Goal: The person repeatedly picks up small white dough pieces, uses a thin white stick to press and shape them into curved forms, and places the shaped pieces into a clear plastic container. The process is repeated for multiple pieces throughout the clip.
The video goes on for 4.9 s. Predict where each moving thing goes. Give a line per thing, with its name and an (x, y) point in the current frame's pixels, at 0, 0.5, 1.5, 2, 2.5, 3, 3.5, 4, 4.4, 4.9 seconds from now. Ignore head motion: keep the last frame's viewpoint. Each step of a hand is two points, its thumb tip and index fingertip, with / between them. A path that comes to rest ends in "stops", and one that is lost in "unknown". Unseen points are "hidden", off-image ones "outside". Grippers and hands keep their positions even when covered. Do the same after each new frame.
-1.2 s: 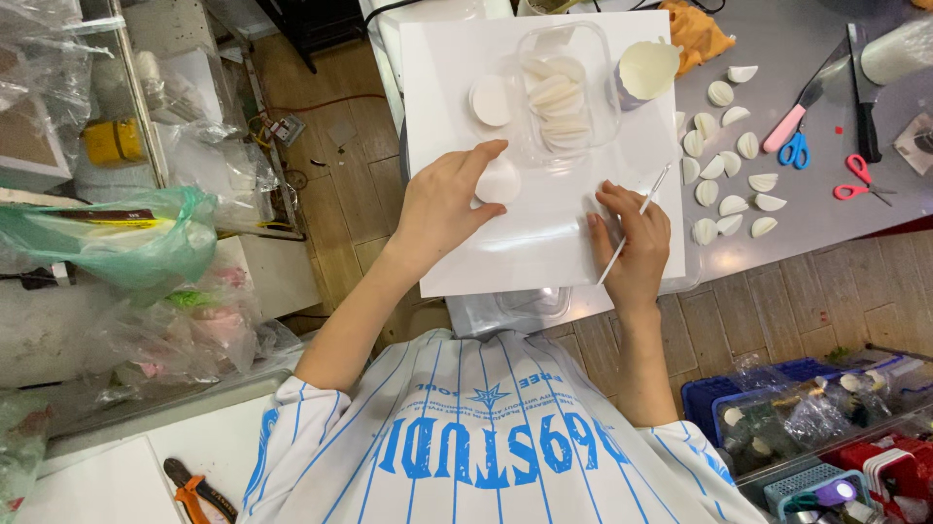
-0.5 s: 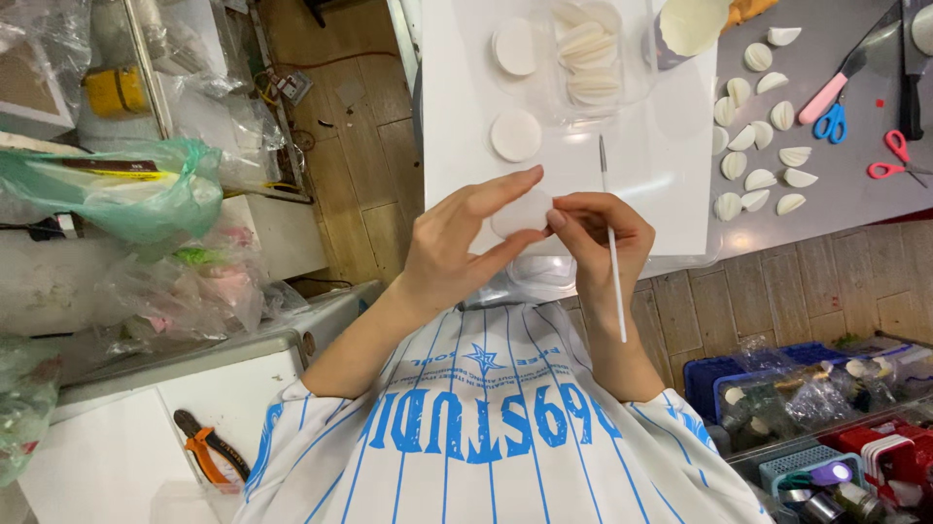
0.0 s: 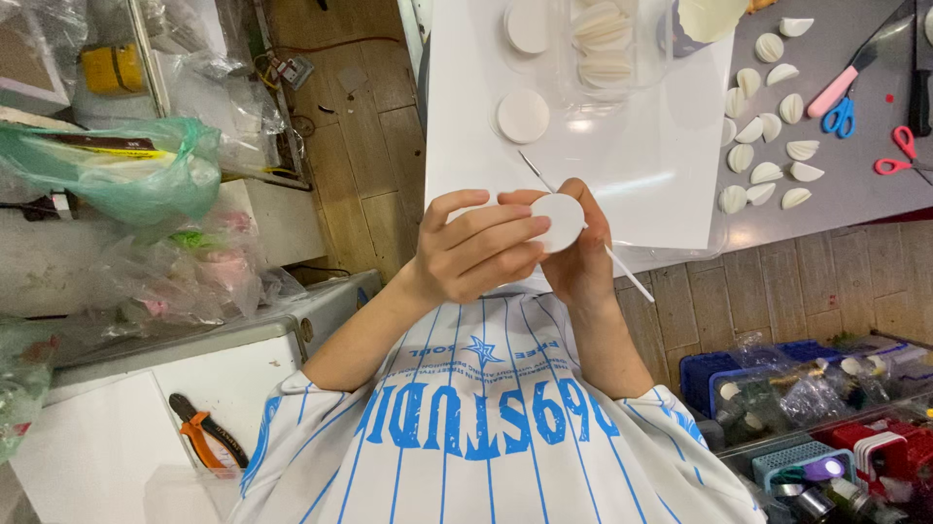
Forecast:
thin white stick tool: (586, 227) (588, 245) (563, 244) (563, 235) (611, 205) (630, 196) (631, 199) (603, 213) (597, 218) (597, 226)
round white dough piece: (555, 223) (543, 262) (500, 231) (509, 219) (537, 176) hidden hidden hidden hidden hidden
round white dough piece: (522, 116) (522, 116) (522, 116) (522, 116) (522, 116) (498, 101) (569, 164) (555, 208) (545, 233) (544, 204)
left hand: (543, 242)/(531, 245) (543, 278)/(520, 281) (505, 228)/(515, 198) (496, 209)/(499, 207) (508, 147)/(494, 78) (503, 137)/(495, 59) (558, 205)/(552, 133) (550, 230)/(521, 231) (542, 260)/(526, 244) (519, 211)/(499, 185)
right hand: (592, 231)/(557, 213) (576, 287)/(550, 239) (508, 236)/(518, 233) (515, 222)/(520, 214) (564, 177)/(569, 175) (584, 160)/(600, 138) (569, 172)/(586, 134) (578, 229)/(567, 197) (569, 259)/(556, 206) (534, 223)/(543, 204)

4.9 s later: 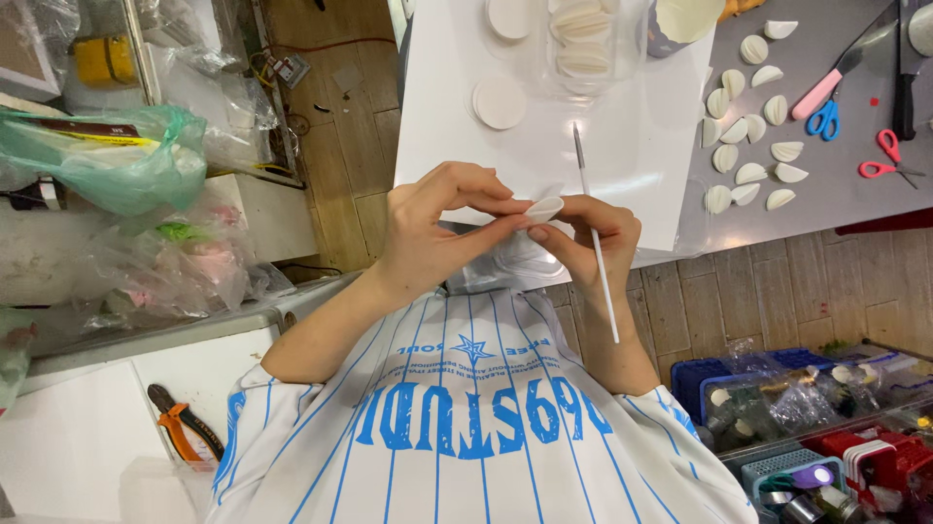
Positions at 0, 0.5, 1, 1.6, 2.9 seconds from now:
thin white stick tool: (595, 233) (566, 244) (574, 232) (642, 202) (603, 221)
round white dough piece: (544, 210) (509, 227) (507, 213) (572, 168) (600, 138)
round white dough piece: (499, 102) (499, 102) (499, 102) (499, 102) (559, 213)
left hand: (519, 217)/(499, 190) (513, 238)/(516, 201) (504, 215)/(497, 182) (515, 161)/(494, 90) (547, 228)/(534, 225)
right hand: (533, 229)/(542, 210) (508, 240)/(518, 230) (518, 216)/(526, 211) (593, 162)/(600, 156) (585, 242)/(569, 211)

